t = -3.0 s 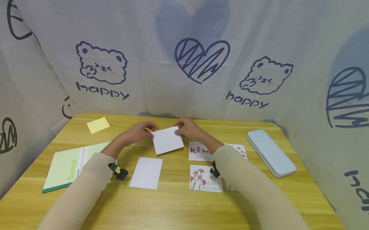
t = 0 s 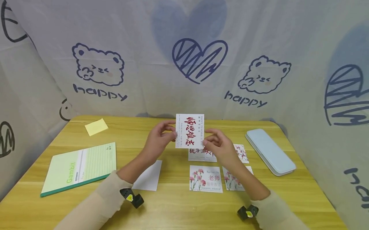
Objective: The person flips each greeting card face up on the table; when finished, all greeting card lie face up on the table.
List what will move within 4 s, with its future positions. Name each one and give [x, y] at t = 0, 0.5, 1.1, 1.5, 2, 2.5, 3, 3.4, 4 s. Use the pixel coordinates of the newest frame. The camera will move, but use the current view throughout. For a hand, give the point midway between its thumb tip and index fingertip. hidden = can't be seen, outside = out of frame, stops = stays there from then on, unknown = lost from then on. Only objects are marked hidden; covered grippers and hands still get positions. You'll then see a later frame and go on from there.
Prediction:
greeting card with red calligraphy (师恩难忘): [190, 131] [194, 143] [181, 154] [171, 149] [169, 150] stops
left hand: [175, 127] [171, 124] [172, 132] [162, 132] [160, 136] [159, 139] [157, 137] [149, 149] [149, 162]
right hand: [202, 135] [206, 135] [194, 138] [183, 134] [179, 137] [178, 141] [176, 138] [163, 155] [158, 164]

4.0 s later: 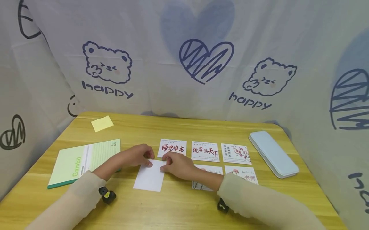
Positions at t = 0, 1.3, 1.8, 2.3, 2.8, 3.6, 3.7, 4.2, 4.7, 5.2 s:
greeting card with sunflowers: [150, 175] [152, 175] [169, 168] [181, 167] [185, 177] [178, 178] [178, 177] [186, 161] [189, 153] [187, 170]
left hand: [153, 160] [155, 160] [164, 151] [177, 149] [184, 154] [185, 158] [186, 157] [177, 144] [175, 142] [184, 146]
right hand: [161, 162] [163, 162] [174, 150] [189, 148] [191, 156] [190, 162] [190, 162] [198, 148] [200, 142] [188, 151]

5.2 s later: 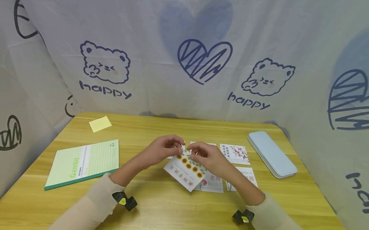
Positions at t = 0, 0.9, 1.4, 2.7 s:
greeting card with sunflowers: [186, 171] [181, 162] [188, 142] [168, 175]
left hand: [182, 146] [178, 142] [174, 137] [159, 161]
right hand: [187, 151] [191, 146] [202, 134] [178, 163]

